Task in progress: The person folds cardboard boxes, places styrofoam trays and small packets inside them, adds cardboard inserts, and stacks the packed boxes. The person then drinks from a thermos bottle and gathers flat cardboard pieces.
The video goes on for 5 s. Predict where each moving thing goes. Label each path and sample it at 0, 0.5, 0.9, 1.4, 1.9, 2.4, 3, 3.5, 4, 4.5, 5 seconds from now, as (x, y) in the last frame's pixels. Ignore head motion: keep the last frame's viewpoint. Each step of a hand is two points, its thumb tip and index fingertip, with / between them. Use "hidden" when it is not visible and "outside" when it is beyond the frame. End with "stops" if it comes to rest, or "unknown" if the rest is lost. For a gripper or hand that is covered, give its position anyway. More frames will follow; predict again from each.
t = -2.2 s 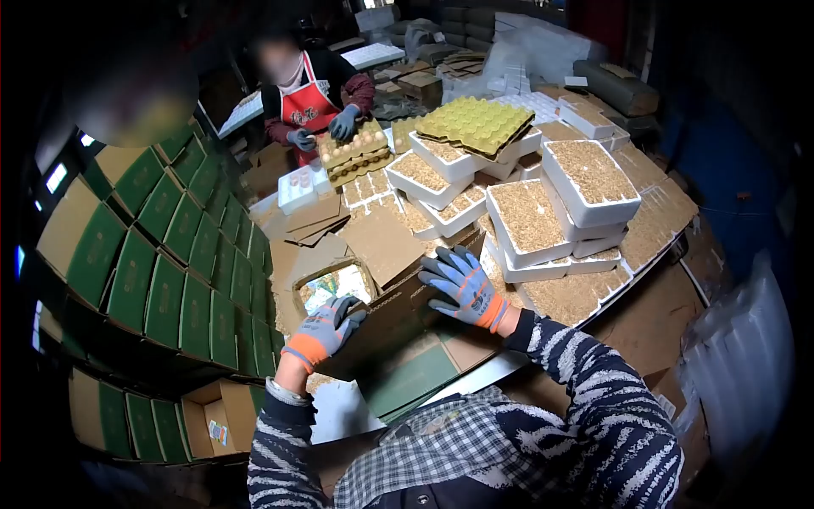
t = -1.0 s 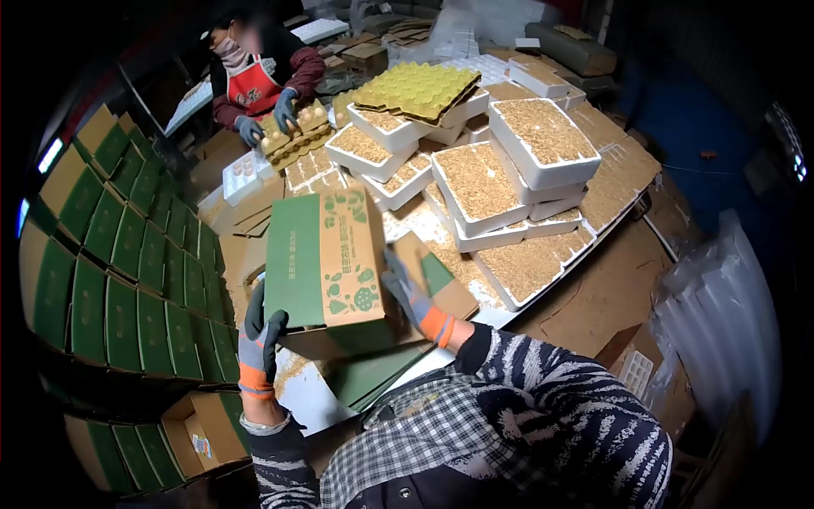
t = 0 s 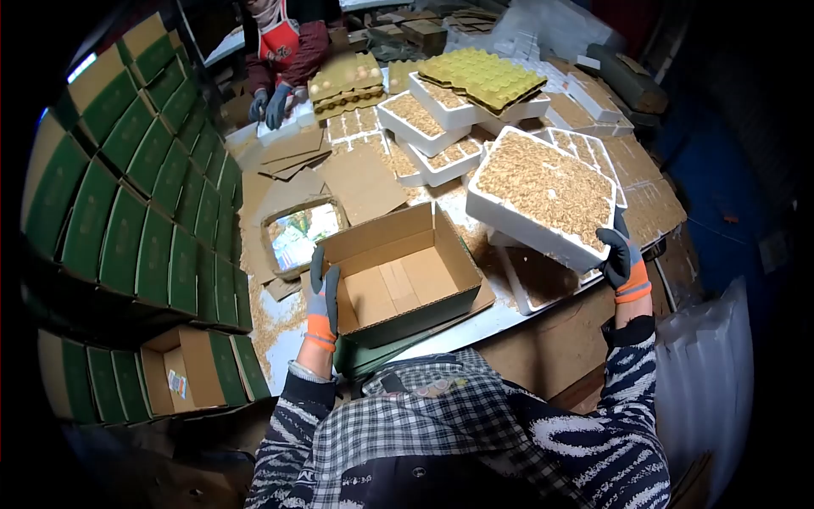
green and brown cardboard box: (397, 277) (402, 286) (383, 273) (396, 285) (396, 285) (396, 285) (320, 315) (173, 366) (164, 370) stops
green and brown cardboard box: (420, 333) (420, 333) (420, 333) (420, 333) (420, 333) (420, 333) (420, 333) (420, 333) (420, 333) (387, 308) (370, 259)
styrofoam tray filled with husks: (544, 188) (381, 268) (389, 276) (398, 288) (398, 288) hidden hidden hidden hidden hidden hidden
flat cardboard insert: (364, 182) (364, 182) (364, 182) (360, 179) (372, 250) (146, 384) (146, 384) (146, 384) (146, 384) (146, 384) hidden
small colorful packet: hidden hidden hidden hidden (290, 243) (153, 390) stops
left hand: (335, 270)/(321, 249) (336, 294)/(314, 260) (320, 301)/(306, 260) (306, 243)/(293, 239) (284, 226)/(280, 222) (314, 290)/(313, 261) (241, 353)/(257, 322) (173, 423)/(174, 409) (207, 426)/(199, 425) (346, 314)/(323, 291) (343, 259)/(338, 237)
right hand: (602, 234)/(601, 197) (427, 262)/(429, 209) (412, 246)/(421, 238) (391, 192)/(396, 187) (435, 266)/(428, 269) (466, 242)/(456, 202) (382, 290)/(377, 251) (179, 372)/(183, 318) (235, 354)/(228, 329) (385, 355)/(378, 319) (415, 260)/(404, 231)

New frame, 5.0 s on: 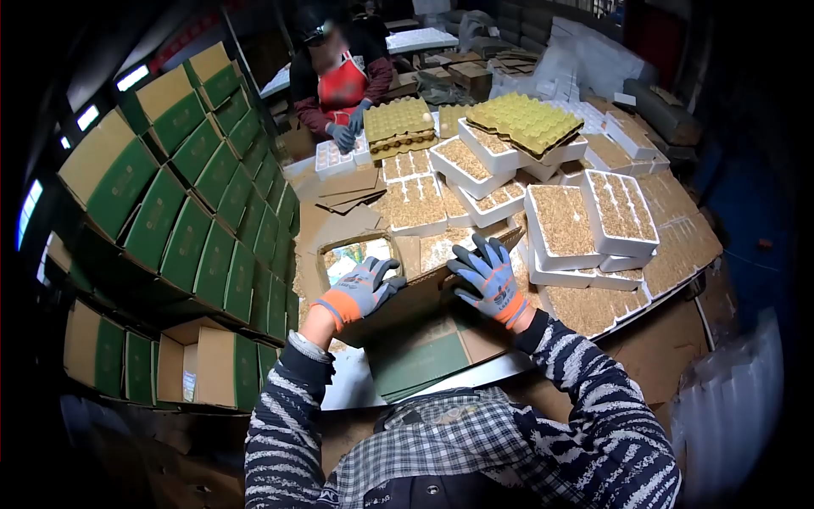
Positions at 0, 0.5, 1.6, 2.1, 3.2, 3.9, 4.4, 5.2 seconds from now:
green and brown cardboard box: (420, 290) (449, 318) (451, 302) (440, 294) (420, 300) (419, 296) (419, 296) (429, 305)
styrofoam tray filled with husks: (562, 223) (562, 223) (562, 223) (555, 230) (418, 299) (421, 301) (421, 301) hidden
flat cardboard insert: (348, 183) (348, 183) (348, 183) (348, 183) (348, 183) (348, 183) (344, 176) (416, 293)
left hand: (397, 285)/(393, 266) (414, 292)/(423, 276) (427, 359)/(430, 348) (395, 297)/(395, 276) (373, 314)/(352, 281) (346, 288)/(337, 277) (365, 284)/(356, 278) (408, 332)/(412, 307)
right hand: (460, 291)/(452, 264) (442, 350)/(429, 330) (552, 278)/(555, 280) (552, 277)/(557, 264) (471, 296)/(484, 289) (369, 230)/(368, 206) (380, 185)/(376, 174) (423, 319)/(411, 316)

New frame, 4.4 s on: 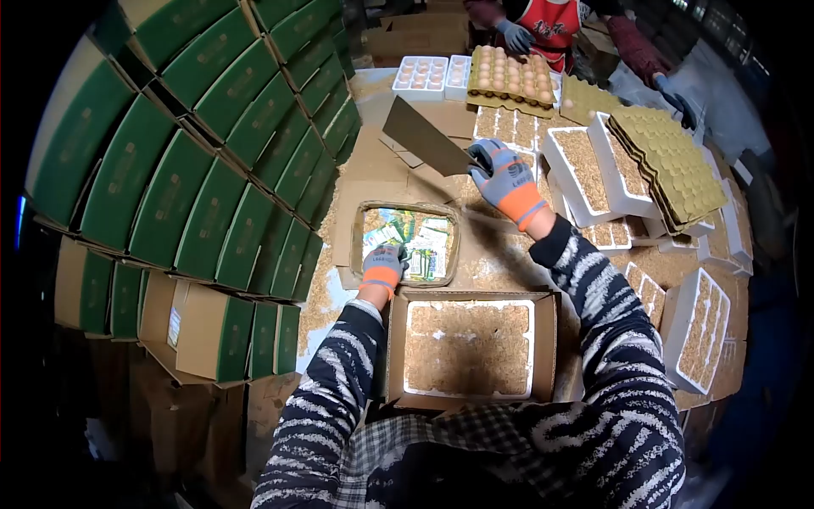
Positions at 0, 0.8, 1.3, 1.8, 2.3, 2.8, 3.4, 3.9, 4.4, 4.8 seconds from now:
green and brown cardboard box: (471, 349) (468, 365) (469, 347) (358, 394) (166, 310) (156, 329) stops
green and brown cardboard box: (537, 402) (537, 402) (537, 402) (537, 402) (537, 402) (537, 402) (453, 386) (464, 392) (483, 388) (497, 355)
flat cardboard insert: (426, 136) (462, 410) (113, 399) (113, 399) (113, 399) (113, 399) hidden hidden hidden hidden
left hand: (405, 264)/(396, 251) (431, 370)/(448, 341) (441, 358)/(422, 325) (270, 381)/(293, 345) (175, 343)/(176, 333) (175, 373)/(160, 376) (425, 357)/(416, 320) (432, 343)/(426, 315) (455, 361)/(471, 349) (363, 317)/(369, 291)
right hand: (473, 169)/(473, 151) (455, 398)/(443, 384) (495, 356)/(529, 317) (439, 412)/(454, 354) (163, 373)/(177, 310) (237, 350)/(237, 328) (470, 388)/(489, 354) (523, 421)/(529, 412) (481, 461)/(490, 416) (541, 394)/(547, 360)

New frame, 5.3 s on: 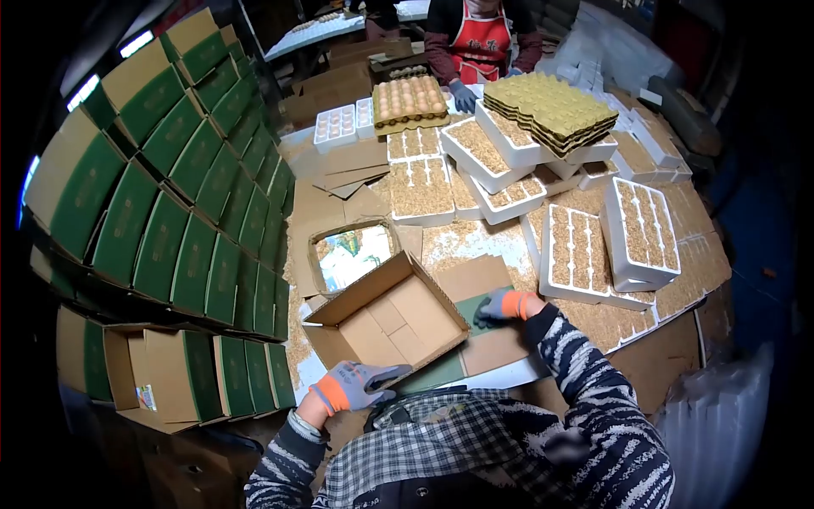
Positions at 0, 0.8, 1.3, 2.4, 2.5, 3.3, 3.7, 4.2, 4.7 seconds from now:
green and brown cardboard box: (385, 324) (377, 316) (382, 323) (415, 321) (410, 324) (417, 331) stops
styrofoam tray filled with husks: (420, 188) (419, 179) (425, 171) (411, 327) (416, 333) (418, 326) (418, 326) hidden hidden
flat cardboard insert: hidden hidden hidden (404, 246) (404, 246) (413, 246) (438, 174) (416, 338) (415, 328)
left hand: (391, 390)/(400, 367) (319, 333)/(315, 303) (329, 331)/(322, 296) (350, 342)/(334, 310) (353, 342)/(336, 309) (362, 265)/(358, 255) (361, 267)/(354, 250) (354, 259)/(343, 246) (351, 255)/(343, 249)
right hand: (476, 315)/(475, 322) (428, 195)/(437, 209) (459, 187)/(448, 193) (454, 297)/(449, 285) (443, 303)/(438, 297) (424, 232)/(424, 223) (480, 200)/(482, 190) (475, 349)/(473, 352) (450, 331)/(434, 323)

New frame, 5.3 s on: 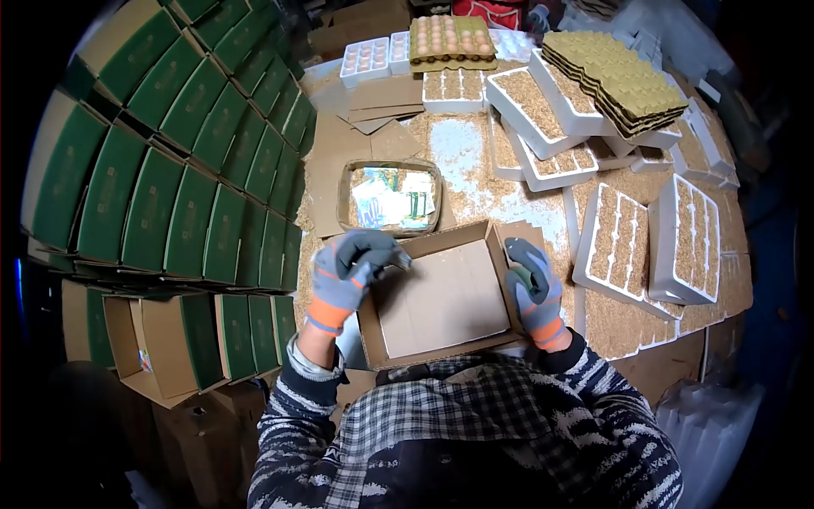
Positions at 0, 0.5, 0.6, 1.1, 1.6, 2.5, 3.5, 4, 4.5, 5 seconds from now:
green and brown cardboard box: (439, 298) (436, 293) (435, 292) (346, 299) (140, 324) (142, 334) stops
green and brown cardboard box: (519, 279) (519, 279) (519, 279) (519, 279) (519, 279) (519, 279) (470, 307) (504, 318) (510, 299) (477, 315)
small colorful packet: (399, 260) (434, 306) (434, 306) (434, 306) (434, 306) hidden hidden hidden hidden hidden
left hand: (379, 259)/(389, 244) (378, 310)/(370, 287) (404, 306)/(391, 289) (224, 404)/(207, 370) (156, 391)/(151, 373) (182, 401)/(162, 408) (421, 294)/(424, 263) (463, 311)/(479, 293) (362, 269)/(364, 245) (444, 373)/(456, 355)
right hand: (514, 275)/(512, 248) (488, 292)/(499, 252) (472, 301)/(496, 257) (398, 336)/(397, 286) (146, 370)/(147, 308) (247, 333)/(227, 296) (513, 325)/(513, 307) (488, 353)/(501, 326) (520, 328)/(526, 283) (627, 298)/(631, 298)

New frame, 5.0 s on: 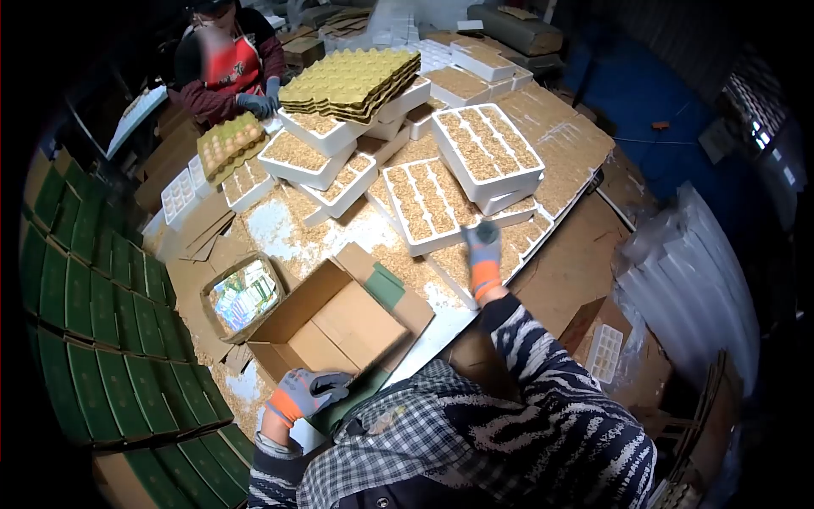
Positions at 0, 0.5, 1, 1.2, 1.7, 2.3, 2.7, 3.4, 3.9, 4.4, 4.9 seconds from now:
green and brown cardboard box: (331, 333) (321, 333) (346, 370) (346, 370) (322, 339) (329, 333) stops
styrofoam tray filled with husks: (487, 144) (477, 174) (326, 301) (322, 324) (334, 340) stops
flat cardboard insert: hidden hidden hidden hidden hidden (181, 315) (220, 310) (165, 312) (159, 304) (182, 341) (173, 321)
flat cardboard insert: hidden hidden hidden hidden hidden hidden hidden hidden hidden (206, 260) (177, 235)
basket of packets: (243, 296) (243, 296) (243, 296) (243, 296) (243, 296) (250, 289) (289, 247) (280, 255) stops
left hand: (341, 392)/(343, 374) (268, 335)/(253, 316) (271, 331)/(255, 319) (278, 350)/(255, 332) (280, 364)/(258, 343) (255, 356)/(241, 342) (223, 341)/(201, 346) (172, 359)/(169, 359) (174, 364)/(166, 351) (176, 393)/(171, 377) (173, 361)/(162, 362)
right hand: (458, 233)/(467, 229) (503, 206)/(505, 190) (369, 307)/(357, 243) (356, 320)/(348, 267) (315, 316)/(317, 302) (257, 246)/(250, 242) (323, 223)/(323, 210) (288, 259)/(282, 255) (265, 237)/(249, 227) (215, 265)/(206, 266) (221, 239)/(204, 247)

